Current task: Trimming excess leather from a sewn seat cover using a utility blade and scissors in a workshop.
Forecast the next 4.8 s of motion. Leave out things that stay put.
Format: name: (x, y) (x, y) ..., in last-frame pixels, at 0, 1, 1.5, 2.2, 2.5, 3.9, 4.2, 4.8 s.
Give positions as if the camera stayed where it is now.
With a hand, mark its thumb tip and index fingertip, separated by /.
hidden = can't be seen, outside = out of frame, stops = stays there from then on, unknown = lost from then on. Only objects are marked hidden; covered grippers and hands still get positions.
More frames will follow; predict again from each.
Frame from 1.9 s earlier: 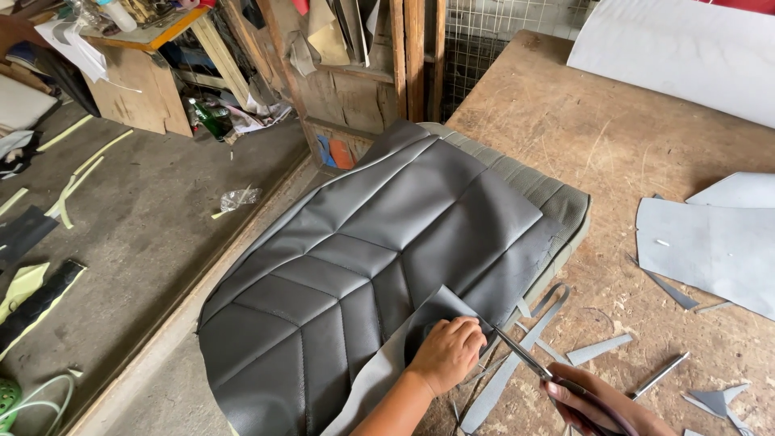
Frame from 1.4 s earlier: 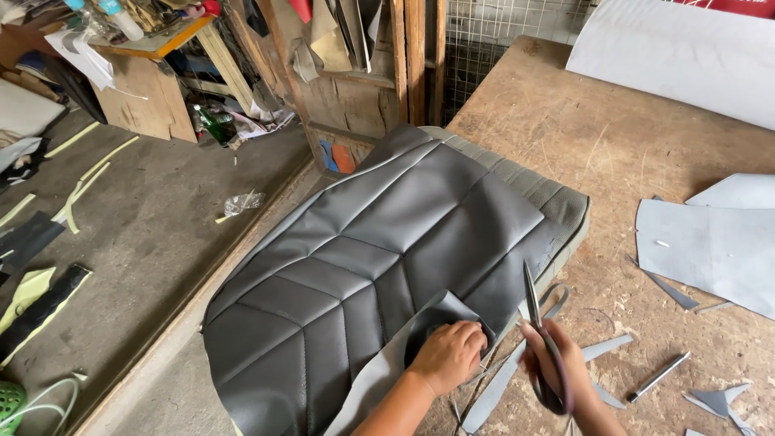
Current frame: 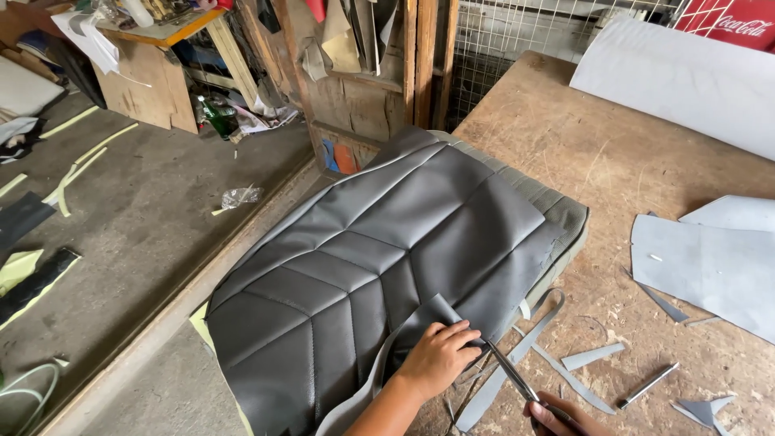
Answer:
large scissors with maroon handles: (529, 394) (531, 391) (513, 393) (512, 302) (522, 343) (520, 398) stops
left hand: (465, 352)/(479, 350) (466, 356)/(480, 353) (470, 355)/(480, 353) (442, 362)/(445, 366) (467, 359)/(469, 344) (461, 359)/(472, 348) stops
right hand: (532, 405)/(525, 410) (538, 403)/(533, 391) (502, 396)/(503, 413) (491, 311)/(509, 299) (504, 341)/(513, 358) (522, 409)/(514, 410) unknown

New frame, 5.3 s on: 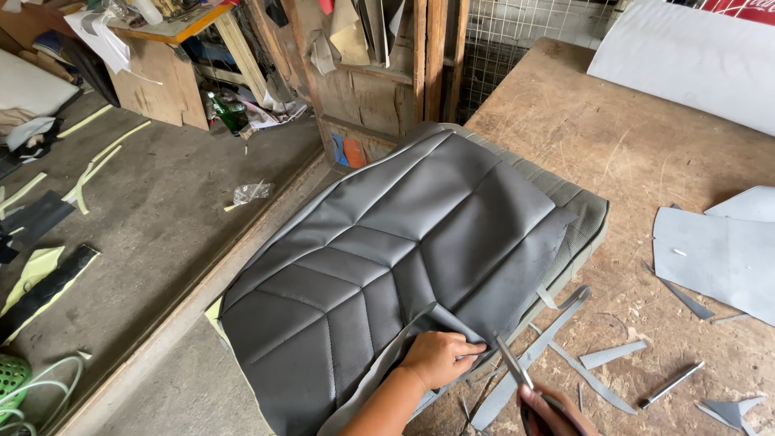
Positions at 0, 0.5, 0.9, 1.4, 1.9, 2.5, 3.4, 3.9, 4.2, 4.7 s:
dark gray stitched leather seat cover: (391, 269) (390, 269) (392, 262) (395, 265) (395, 264) (392, 263) (399, 264) (400, 263) (397, 261) (400, 256)
large scissors with maroon handles: (529, 388) (520, 309) (529, 298) (535, 395) (536, 388) (510, 304) (537, 404) (534, 391) (533, 369) (525, 289)
left hand: (473, 353)/(484, 345) (478, 342)/(480, 344) (468, 347)/(472, 342) (473, 347)/(486, 346) (476, 348)/(486, 346) (472, 342)/(477, 345) (476, 377)/(485, 349) (469, 364)/(485, 356) (469, 365)/(485, 358) (459, 358)/(472, 355)
right hand: (519, 385)/(519, 393) (497, 318)/(521, 308) (508, 299)/(525, 294) (533, 405)/(536, 398) (534, 402)/(534, 390) (490, 316)/(516, 304) (540, 412)/(541, 401) (534, 409)/(528, 393) (515, 372)/(521, 387) (501, 304)/(525, 287)

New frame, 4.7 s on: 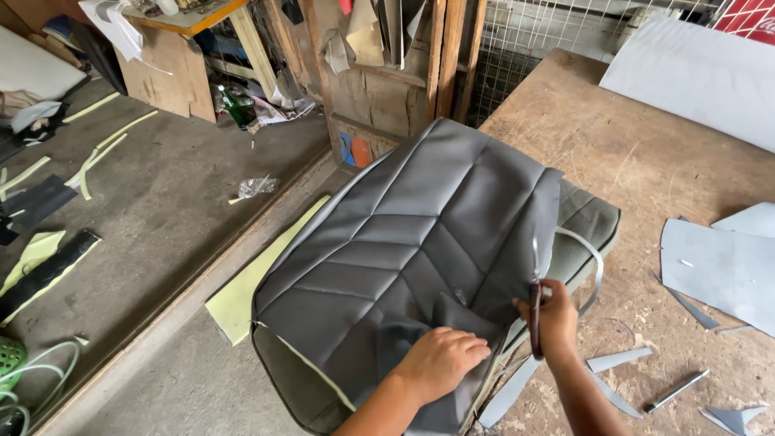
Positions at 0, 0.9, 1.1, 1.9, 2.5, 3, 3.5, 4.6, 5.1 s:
large scissors with maroon handles: (536, 292) (557, 398) (553, 388) (560, 394) (561, 392) (557, 389) (539, 383) (556, 392) (563, 384)
left hand: (472, 357)/(485, 354) (481, 351)/(498, 347) (484, 351)/(499, 349) (483, 350)/(498, 348) (484, 351)/(499, 350) (485, 351)/(499, 350) (483, 350)/(499, 350) (494, 353)/(498, 341) (490, 350)/(501, 345)
right hand: (513, 306)/(537, 290) outside/(556, 405) (570, 412)/(549, 393) (598, 421)/(563, 392) (588, 427)/(562, 396) (592, 424)/(563, 390) (528, 386)/(530, 401) (550, 417)/(545, 399) (598, 422)/(568, 388)

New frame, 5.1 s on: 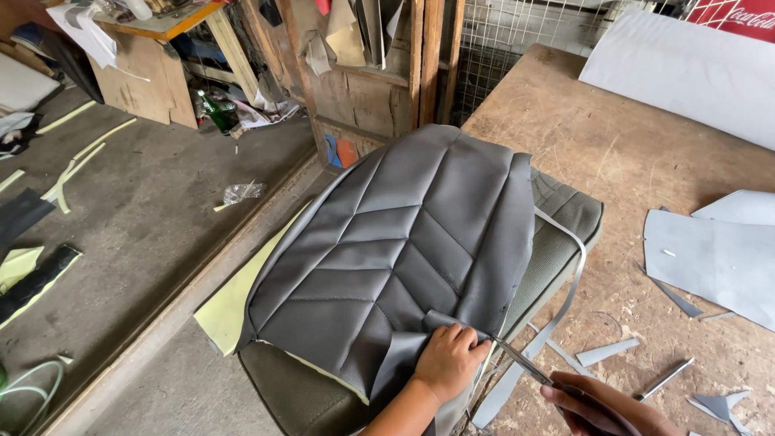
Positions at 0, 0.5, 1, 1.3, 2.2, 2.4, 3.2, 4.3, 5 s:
large scissors with maroon handles: (547, 381) (541, 372) (511, 315) (517, 311) (549, 403) (535, 393) (516, 326) (549, 420) (550, 419)
left hand: (477, 349)/(488, 344) (478, 348)/(488, 344) (479, 350)/(483, 349) (474, 369)/(474, 371) (476, 365)/(482, 365) (476, 363)/(480, 365) (477, 385)/(477, 388) (473, 397)/(481, 378) (470, 391)/(479, 379)
right hand: (582, 417)/(553, 385) (542, 389)/(534, 391) (488, 327)/(509, 312) (497, 322)/(516, 305) (579, 435)/(551, 400) (557, 425)/(532, 405) (490, 340)/(512, 327) outside/(545, 416) outside/(544, 416)

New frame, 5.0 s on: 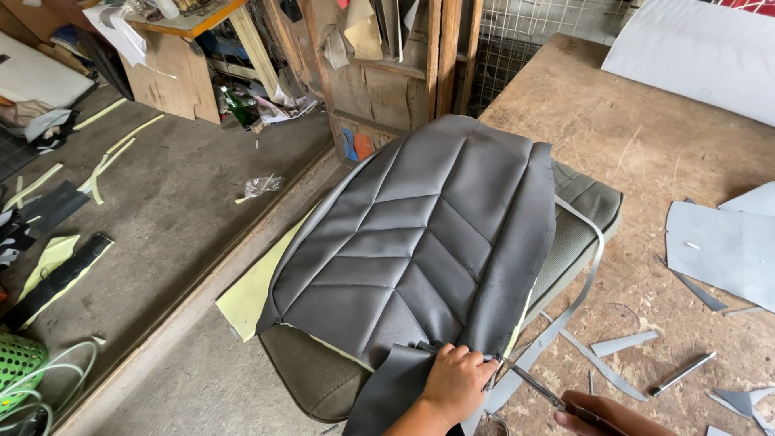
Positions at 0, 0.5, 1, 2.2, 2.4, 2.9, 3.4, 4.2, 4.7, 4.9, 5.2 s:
large scissors with maroon handles: (561, 403) (549, 391) (529, 322) (554, 418) (544, 409) (536, 342) (542, 341) (549, 345) (535, 366) (538, 373) hidden
left hand: (482, 378)/(492, 366) (487, 382)/(493, 380) (472, 400)/(483, 390) (481, 387)/(486, 382) (486, 396)/(489, 394) (471, 401)/(473, 398) (487, 407)/(485, 403) (482, 398)/(483, 398) (479, 398)/(480, 385) (490, 403)/(483, 388) (483, 406)/(483, 408)
right hand: (573, 425)/(555, 401) (537, 403)/(539, 416) (502, 337)/(520, 319) (545, 420)/(550, 410) (534, 410)/(545, 399) (508, 352)/(524, 344) (514, 342)/(546, 329) (519, 346)/(539, 342) (504, 371)/(524, 368) (511, 377)/(527, 371) unknown

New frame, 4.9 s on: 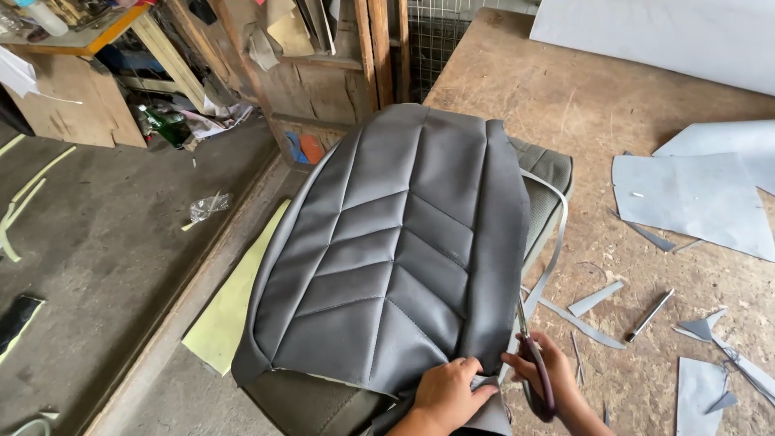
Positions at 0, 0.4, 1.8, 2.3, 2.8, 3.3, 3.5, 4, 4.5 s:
dark gray stitched leather seat cover: (396, 249) (397, 248) (394, 247) (397, 247) (403, 248) (405, 250) (389, 236) (380, 240) (383, 235)
large scissors with maroon handles: (528, 345) hidden (562, 405) (531, 339) (540, 340) (558, 343) (536, 304) (519, 307) (529, 306)
left hand: (489, 385)/(479, 371) (483, 390)/(483, 392) (484, 386)/(488, 391) (498, 398)/(498, 404) (485, 420)/(495, 415) (441, 339)/(430, 297) (376, 284)/(338, 253) (336, 280)/(291, 269) (473, 340)/(466, 306)

